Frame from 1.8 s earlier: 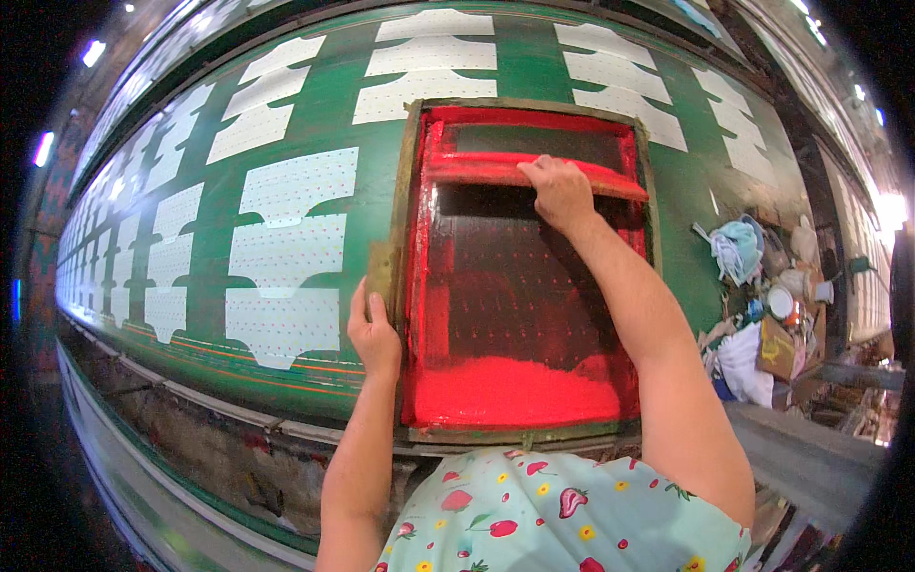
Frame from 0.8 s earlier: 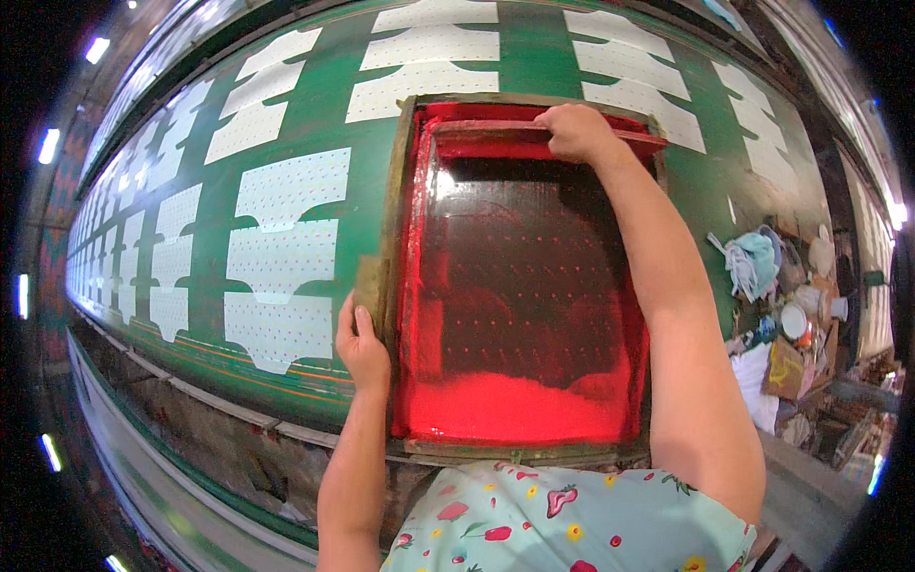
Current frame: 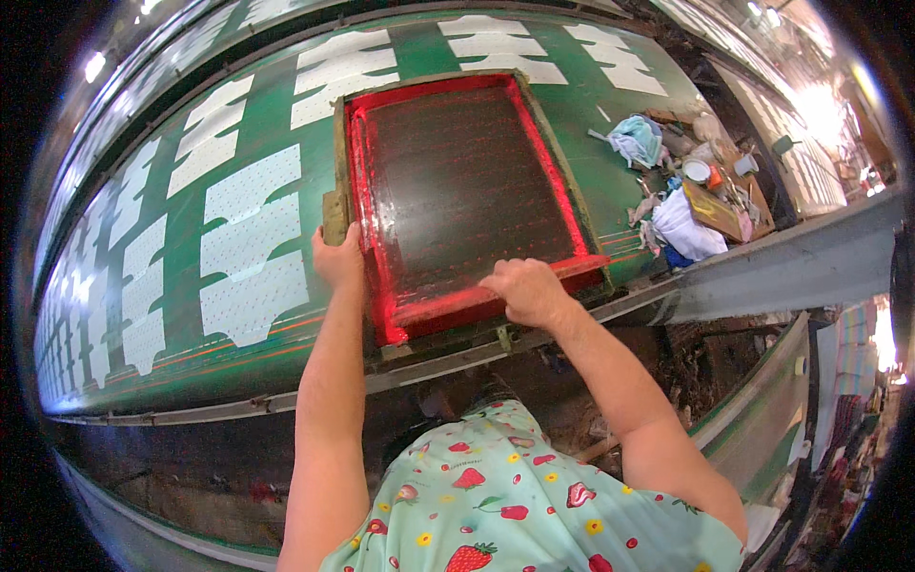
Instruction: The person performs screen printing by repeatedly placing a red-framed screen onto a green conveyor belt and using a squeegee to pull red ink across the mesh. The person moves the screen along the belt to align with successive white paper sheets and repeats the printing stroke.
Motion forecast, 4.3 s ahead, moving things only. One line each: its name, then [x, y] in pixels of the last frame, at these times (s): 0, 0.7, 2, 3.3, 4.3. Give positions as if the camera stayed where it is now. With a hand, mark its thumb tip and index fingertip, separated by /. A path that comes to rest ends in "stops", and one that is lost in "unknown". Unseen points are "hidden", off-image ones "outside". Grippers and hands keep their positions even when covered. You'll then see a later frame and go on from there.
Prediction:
wooden printing screen with red-inked mesh: [457, 197] [465, 194] [764, 549] outside [819, 466]
red-stained wooden squeegee: [503, 293] [499, 322] outside [658, 533] [776, 430]
left hand: [353, 223]/[323, 226] [341, 236]/[329, 241] [690, 446]/[717, 391] [758, 516]/[769, 507] [829, 405]/[835, 398]
right hand: [504, 298]/[489, 287] [597, 261]/[590, 270] outside outside [737, 544]/[727, 557]

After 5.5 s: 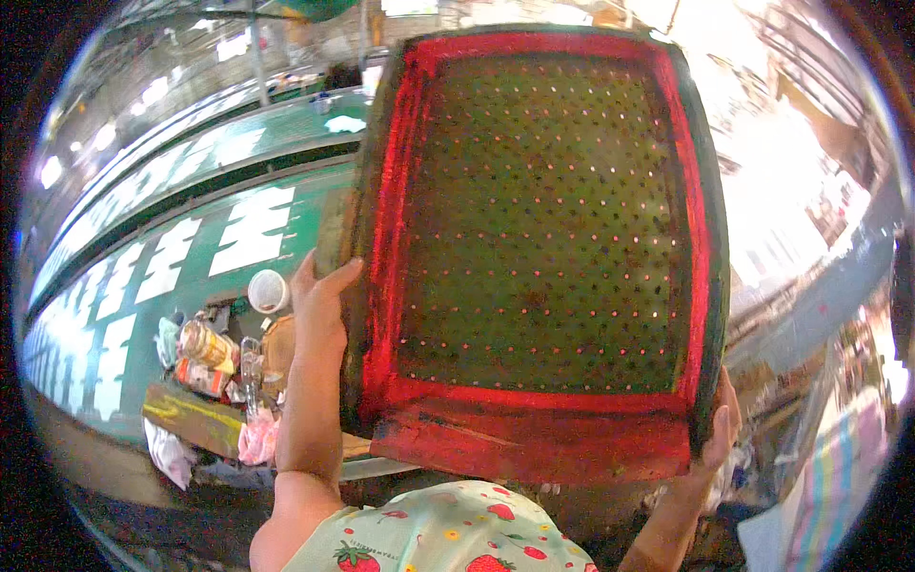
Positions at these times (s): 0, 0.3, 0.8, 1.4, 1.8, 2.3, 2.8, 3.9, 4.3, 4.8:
wooden printing screen with red-inked mesh: [540, 236] [505, 220] [367, 250] [339, 190] [355, 151] [347, 134] [353, 121] [374, 136] [316, 154] [260, 203]
red-stained wooden squeegee: [532, 445] [532, 382] [458, 375] [417, 256] [422, 194] [404, 153] [408, 126] [386, 128] [326, 145] [277, 177]
left hand: [352, 264]/[339, 238] [310, 259]/[294, 245] [188, 375]/[179, 369] [235, 291]/[219, 301] [281, 223]/[266, 237] [311, 189]/[299, 198] [365, 153]/[355, 162] [475, 124]/[489, 132] [402, 130]/[418, 135] [326, 183]/[333, 187]
right hand: [726, 411]/[713, 366] [656, 317]/[638, 296] [514, 246]/[495, 235] [441, 168]/[423, 174] [432, 132]/[420, 135] [399, 113]/[390, 116] [382, 104]/[372, 112] [328, 133]/[322, 148] [275, 161]/[269, 180] [229, 197]/[228, 213]

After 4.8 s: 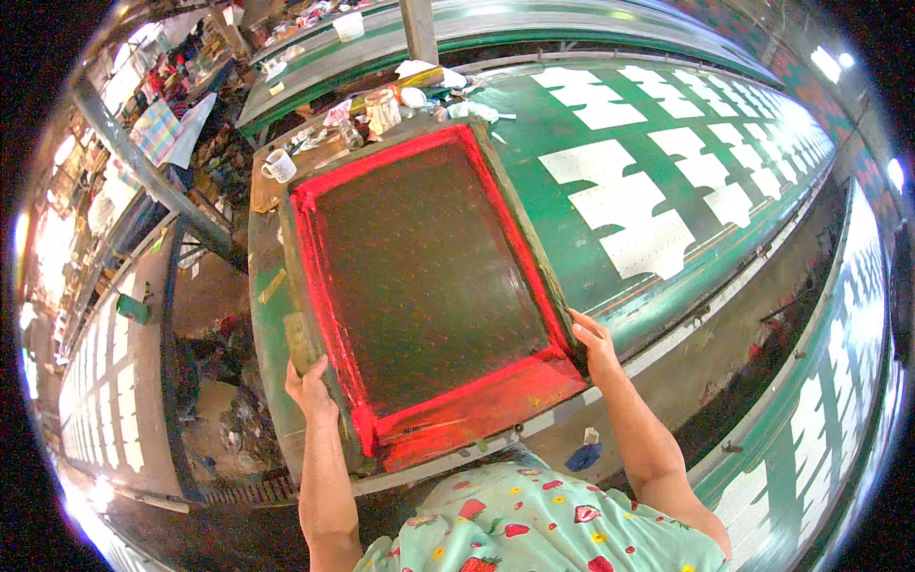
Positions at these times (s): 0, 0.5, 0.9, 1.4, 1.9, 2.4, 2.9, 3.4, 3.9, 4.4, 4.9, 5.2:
wooden printing screen with red-inked mesh: [426, 286] [450, 282] [455, 290] [445, 295] [441, 296] [442, 284] [441, 285] [446, 288] [453, 293] [456, 291] [538, 231] [604, 217]
red-stained wooden squeegee: [483, 412] [506, 404] [506, 401] [501, 390] [501, 394] [442, 248] [413, 186] [434, 227] [499, 383] [500, 407] [584, 356] [657, 322]
left hand: [321, 358]/[304, 343] [354, 355]/[336, 343] [362, 352]/[346, 340] [351, 343]/[344, 338] [347, 343]/[334, 337] [343, 353]/[334, 347] [332, 360]/[345, 371] [332, 355]/[347, 371] [359, 344]/[346, 349] [344, 331]/[327, 327] [413, 282]/[386, 278] [525, 275]/[500, 271]
right hand: [572, 326]/[564, 310] [589, 323]/[588, 304] [534, 421]/[513, 405] [521, 392]/[495, 379] [515, 399]/[488, 384] [450, 253]/[428, 246] [419, 185]/[402, 184] [438, 229]/[430, 228] [501, 387]/[485, 380] [570, 325]/[576, 306] [644, 257]/[633, 262] [692, 237]/[686, 240]

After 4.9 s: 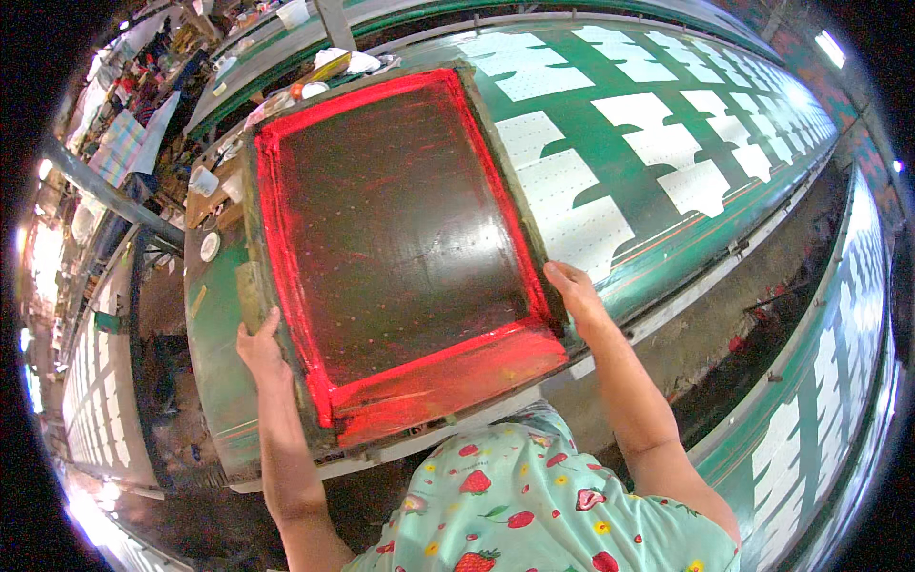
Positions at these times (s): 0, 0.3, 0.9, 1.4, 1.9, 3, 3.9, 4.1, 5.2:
wooden printing screen with red-inked mesh: [397, 243] [498, 214] [537, 199] [533, 211] [537, 219] [526, 203] [530, 214] [533, 209] [571, 173]
red-stained wooden squeegee: [450, 386] [561, 346] [601, 324] [604, 310] [610, 315] [489, 116] [538, 189] [575, 252] [618, 298]
left hand: [275, 309]/[259, 303] [392, 291]/[370, 286] [447, 271]/[423, 269] [451, 270]/[432, 276] [438, 258]/[421, 255] [428, 281]/[418, 275] [415, 271]/[425, 291] [421, 264]/[424, 281] [450, 208]/[427, 208]
right hand: [544, 266]/[539, 267] [629, 233]/[626, 235] [657, 243]/[657, 220] [629, 312]/[609, 299] [629, 314]/[601, 302] [497, 115]/[478, 111] [546, 188]/[538, 187] [585, 253]/[573, 249] [662, 208]/[653, 208]

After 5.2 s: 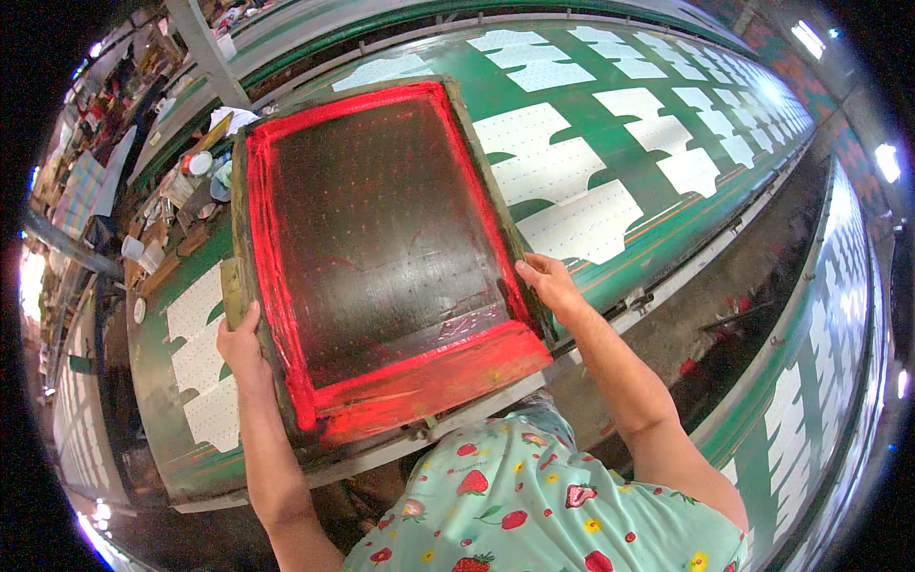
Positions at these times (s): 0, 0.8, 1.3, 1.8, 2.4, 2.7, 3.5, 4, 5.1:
wooden printing screen with red-inked mesh: [379, 243] [542, 187] [551, 184] [554, 190] [560, 193] [551, 190] [541, 191] [548, 197] [573, 184]
red-stained wooden squeegee: [436, 383] [616, 299] [628, 288] [623, 269] [601, 241] [549, 170] [500, 103] [550, 164] [619, 287]
left hand: [255, 304]/[246, 301] [463, 254]/[447, 259] [476, 244]/[458, 248] [480, 238]/[461, 249] [463, 239]/[459, 242] [454, 248]/[458, 255] [445, 262]/[459, 279] [441, 250]/[452, 271] [464, 215]/[444, 218]
right hand: [518, 263]/[517, 258] [652, 204]/[647, 200] [661, 271]/[647, 244] [639, 270]/[618, 264] [611, 244]/[590, 229] [555, 172]/[540, 164] [506, 104]/[496, 103] [556, 166]/[551, 165] [656, 206]/[658, 191]

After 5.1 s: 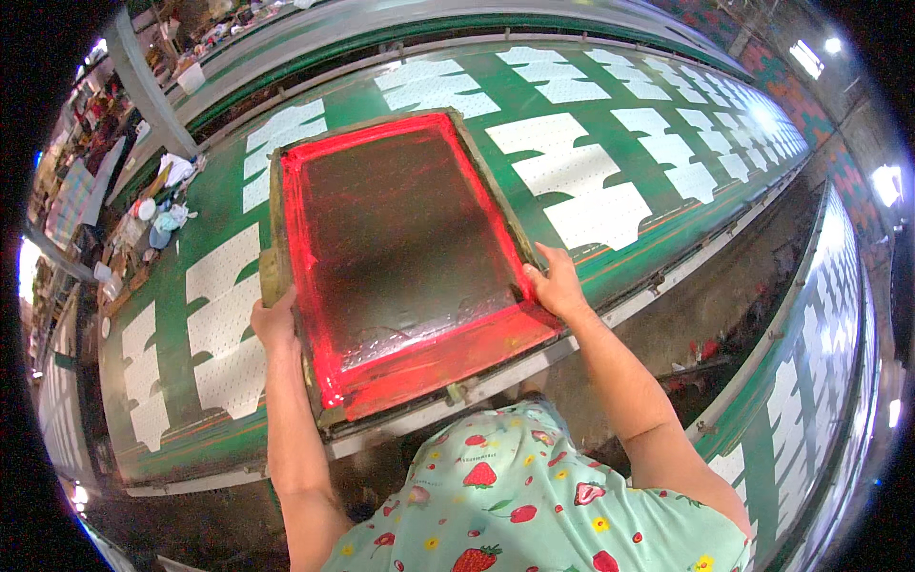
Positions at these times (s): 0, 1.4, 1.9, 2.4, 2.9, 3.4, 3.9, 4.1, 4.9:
wooden printing screen with red-inked mesh: [403, 250] [579, 182] [573, 184] [582, 193] [581, 186] [567, 187] [565, 190] [568, 192] [574, 193]
red-stained wooden squeegee: [452, 366] [636, 283] [638, 260] [642, 264] [596, 196] [533, 122] [529, 109] [545, 130] [640, 261]
left hand: [292, 288]/[281, 289] [512, 228]/[493, 229] [508, 224]/[491, 230] [510, 223]/[491, 230] [500, 219]/[487, 227] [489, 235]/[487, 244] [486, 234]/[491, 252] [485, 232]/[490, 251] [501, 227]/[484, 232]
right hand: [524, 268]/[535, 247] [665, 210]/[662, 200] [658, 270]/[643, 256] [653, 267]/[635, 258] [604, 203]/[586, 190] [534, 124]/[522, 120] [534, 115]/[525, 115] [549, 132]/[539, 133] [638, 271]/[630, 263]

